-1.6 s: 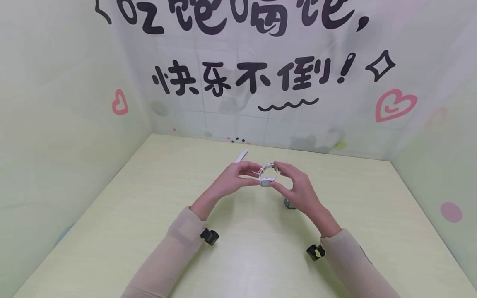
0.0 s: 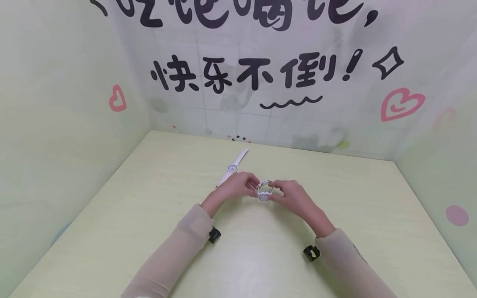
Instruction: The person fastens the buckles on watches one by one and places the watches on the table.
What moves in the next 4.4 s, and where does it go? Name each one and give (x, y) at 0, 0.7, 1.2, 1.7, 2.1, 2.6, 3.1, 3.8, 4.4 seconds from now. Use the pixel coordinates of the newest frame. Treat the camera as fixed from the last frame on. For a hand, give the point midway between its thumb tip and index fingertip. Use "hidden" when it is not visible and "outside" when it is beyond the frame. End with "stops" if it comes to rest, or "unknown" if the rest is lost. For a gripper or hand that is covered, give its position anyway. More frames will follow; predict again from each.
left hand: (252, 190) (249, 194) (239, 186) (232, 181) (227, 179) (224, 177) (221, 176) (218, 178) (219, 180)

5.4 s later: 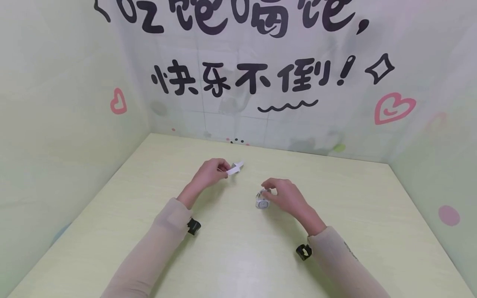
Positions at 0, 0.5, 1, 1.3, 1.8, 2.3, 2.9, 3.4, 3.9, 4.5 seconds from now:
white watch with rounded face: (235, 169) (237, 169) (241, 169) (245, 169) (249, 170) (256, 171) (264, 178) (266, 182) (267, 183) (270, 190)
left hand: (223, 173) (227, 172) (231, 172) (235, 171) (238, 173) (244, 175) (252, 181) (254, 184) stops
right hand: (256, 189) (257, 189) (256, 189) (256, 188) (256, 185) (258, 174) (262, 171) (259, 170) (262, 170) (267, 171)

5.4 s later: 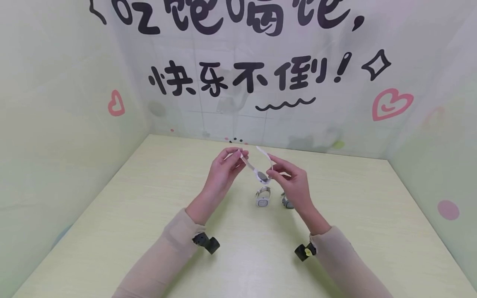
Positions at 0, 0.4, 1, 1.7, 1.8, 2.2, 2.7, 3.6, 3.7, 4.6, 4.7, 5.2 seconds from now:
white watch with rounded face: (262, 175) (259, 174) (259, 175) (258, 177) (258, 178) (257, 178) (253, 180) (253, 183) stops
left hand: (234, 152) (234, 150) (237, 152) (243, 156) (244, 158) (244, 160) (250, 166) (256, 177) (256, 178) (254, 176) stops
right hand: (262, 164) (259, 166) (257, 167) (256, 167) (256, 168) (254, 170) (252, 169) (258, 172) stops

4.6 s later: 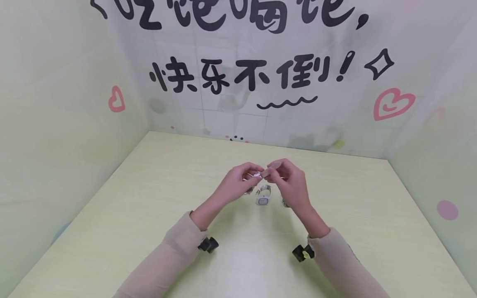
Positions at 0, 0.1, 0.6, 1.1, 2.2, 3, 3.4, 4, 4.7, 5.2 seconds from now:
right hand: (262, 169) (262, 169) (262, 170) (261, 171) (254, 174) (257, 175) (262, 172) (259, 176) stops

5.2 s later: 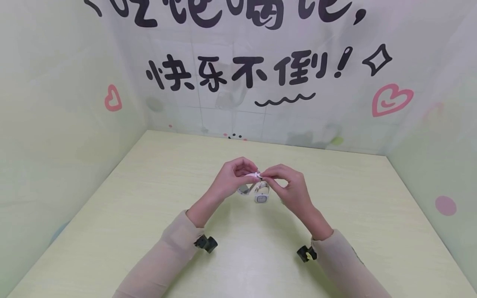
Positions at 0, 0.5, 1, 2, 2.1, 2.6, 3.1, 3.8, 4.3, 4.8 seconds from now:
left hand: (251, 174) (252, 175) (251, 177) (245, 180) (245, 182) (242, 182) (239, 179) (243, 184) (245, 176) (248, 175)
right hand: (256, 177) (255, 178) (252, 180) (249, 180) (247, 181) (244, 182) (248, 179) (253, 175) stops

